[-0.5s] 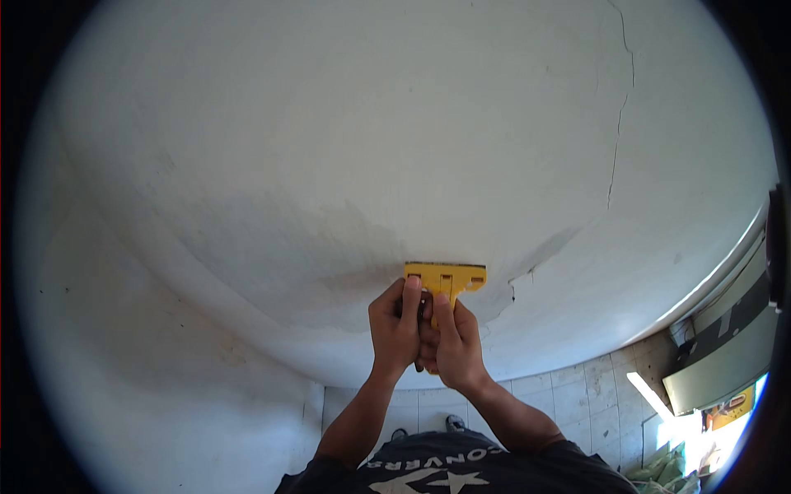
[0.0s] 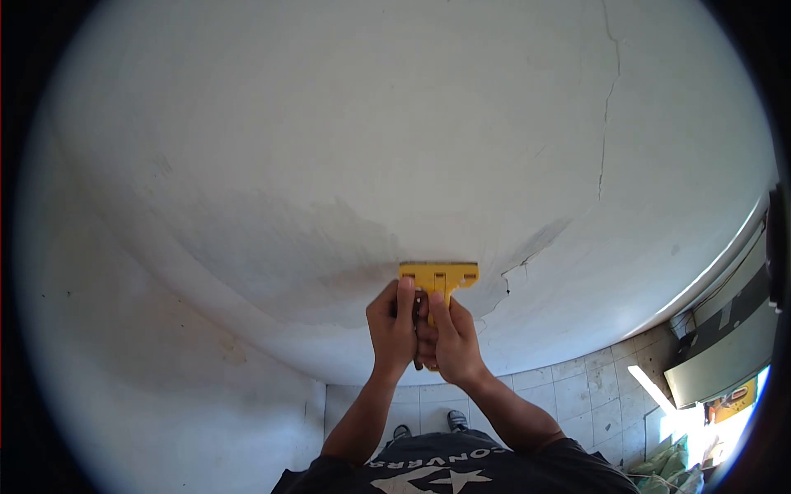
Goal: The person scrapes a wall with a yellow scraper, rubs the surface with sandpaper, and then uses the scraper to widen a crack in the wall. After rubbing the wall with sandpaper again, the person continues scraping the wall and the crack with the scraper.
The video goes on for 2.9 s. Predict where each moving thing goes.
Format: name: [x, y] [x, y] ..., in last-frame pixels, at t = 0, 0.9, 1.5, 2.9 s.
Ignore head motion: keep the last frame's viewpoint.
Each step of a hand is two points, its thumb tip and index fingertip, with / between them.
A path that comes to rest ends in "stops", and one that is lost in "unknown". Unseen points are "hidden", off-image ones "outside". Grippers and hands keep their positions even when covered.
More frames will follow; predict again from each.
yellow scraper: [439, 279] [421, 266] [436, 261] [442, 273]
left hand: [405, 277]/[422, 297] [386, 264]/[402, 288] [400, 260]/[414, 282] [412, 272]/[417, 292]
right hand: [440, 295]/[427, 316] [421, 282]/[408, 304] [437, 278]/[422, 301] [443, 286]/[430, 307]

